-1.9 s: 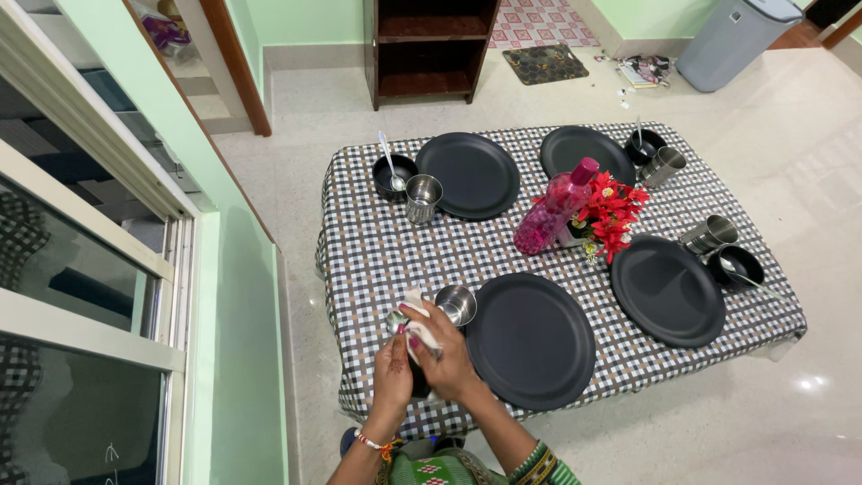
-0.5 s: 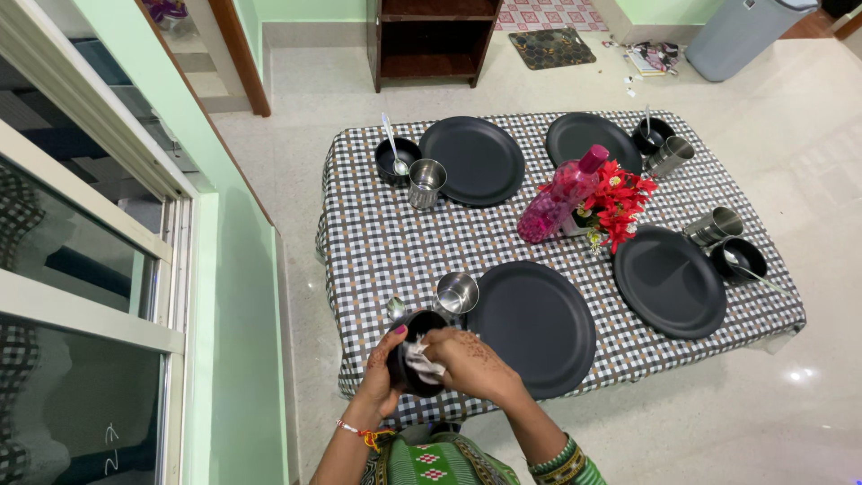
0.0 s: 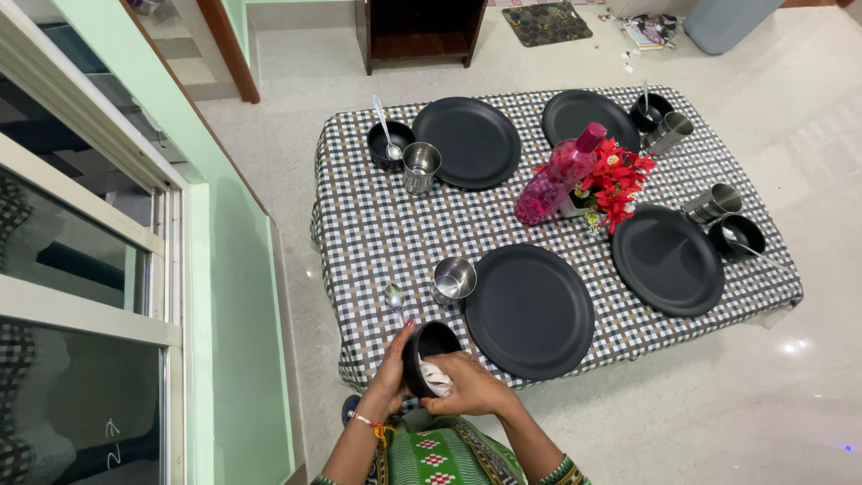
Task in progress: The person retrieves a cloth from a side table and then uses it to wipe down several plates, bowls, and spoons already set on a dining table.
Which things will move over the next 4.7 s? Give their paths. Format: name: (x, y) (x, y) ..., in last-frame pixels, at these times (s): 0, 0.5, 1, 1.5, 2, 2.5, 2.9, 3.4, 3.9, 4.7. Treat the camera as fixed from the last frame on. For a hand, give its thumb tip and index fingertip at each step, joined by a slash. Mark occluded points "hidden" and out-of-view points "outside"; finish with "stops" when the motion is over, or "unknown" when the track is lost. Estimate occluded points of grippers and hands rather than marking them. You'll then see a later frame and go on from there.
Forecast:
white cloth: (435, 379) (442, 371) (456, 357) (507, 369) (531, 353) (521, 346) (438, 375) (442, 333) (494, 335) (466, 371)
small black bowl: (431, 357) (474, 333) stops
steel spoon: (397, 307) (399, 314) (392, 347) (449, 343) (351, 394) stops
left hand: (403, 329)/(416, 323) (403, 344)/(386, 336) (399, 369)/(396, 368) (446, 358)/(455, 360) (454, 425)/(450, 450) (450, 413)/(434, 408) (430, 426)/(434, 416) (425, 430)/(430, 425) (425, 428)/(431, 425) (398, 427)/(403, 422)
right hand: (426, 406)/(422, 380) (451, 385)/(437, 366) (450, 369)/(453, 351) (485, 377)/(494, 360) (540, 342)/(547, 329) (518, 345)/(524, 318) (436, 401)/(430, 354) (434, 331)/(435, 300) (493, 336)/(503, 306) (459, 379)/(468, 340)

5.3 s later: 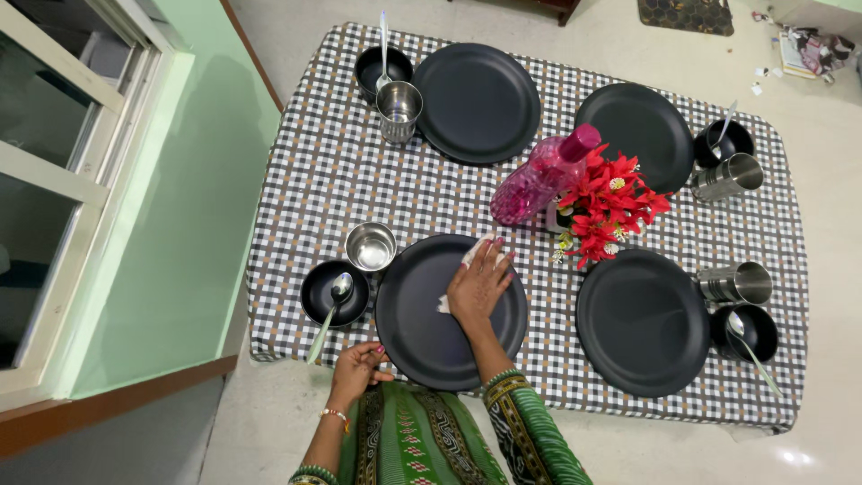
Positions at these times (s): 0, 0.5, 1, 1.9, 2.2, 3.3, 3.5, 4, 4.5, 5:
white cloth: (466, 267) (440, 334) (399, 333) (441, 292) (471, 339) (413, 306) (388, 363) (490, 329) (407, 335) (439, 364)
left hand: (379, 347)/(386, 345) (374, 347)/(381, 345) (377, 356)/(385, 354) (384, 374)/(393, 375) (383, 375)/(392, 374) (380, 380)/(389, 380) (381, 382)/(389, 379) (385, 381)/(391, 382) (386, 379)/(393, 383) (379, 380)/(386, 382)
right hand: (461, 270)/(485, 242) (440, 348)/(436, 313) (397, 347)/(388, 312) (433, 291)/(445, 256) (462, 336)/(496, 310) (406, 301)/(421, 267) (381, 369)/(382, 328) (481, 330)/(500, 297) (399, 332)/(396, 295) (430, 369)/(446, 332)

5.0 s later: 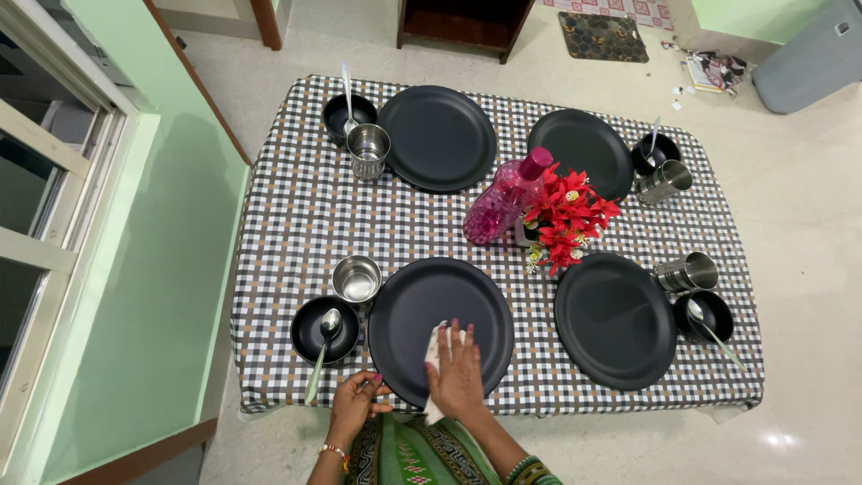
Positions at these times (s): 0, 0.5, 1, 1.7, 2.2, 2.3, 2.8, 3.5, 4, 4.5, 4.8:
white cloth: (438, 358) (465, 306) (433, 364) (626, 381) (610, 321) (614, 324) (590, 258) (566, 244) (585, 277) (520, 262) (584, 273)
left hand: (375, 377)/(382, 380) (380, 378)/(385, 383) (379, 371)/(383, 374) (414, 379)/(374, 383) (522, 358)/(500, 347) (542, 363)/(527, 344) (513, 331)/(505, 314) (496, 320)/(489, 306) stops
right hand: (428, 363)/(444, 328) (460, 305)/(484, 277) (427, 383)/(429, 347) (630, 368)/(634, 358) (613, 340)/(625, 327) (614, 327)/(632, 306) (575, 268)/(594, 244) (551, 258)/(564, 233) (578, 294)/(579, 266) (520, 280)/(516, 254) (569, 284)/(586, 263)

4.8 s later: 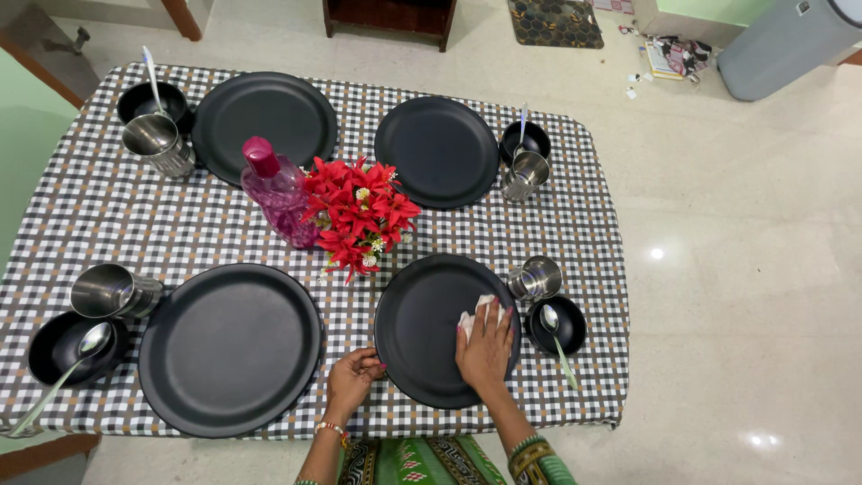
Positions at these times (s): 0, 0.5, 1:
white cloth: (478, 315) (445, 285) (467, 290)
right hand: (460, 328)/(482, 303) (430, 303)/(442, 274) (448, 302)/(472, 279)

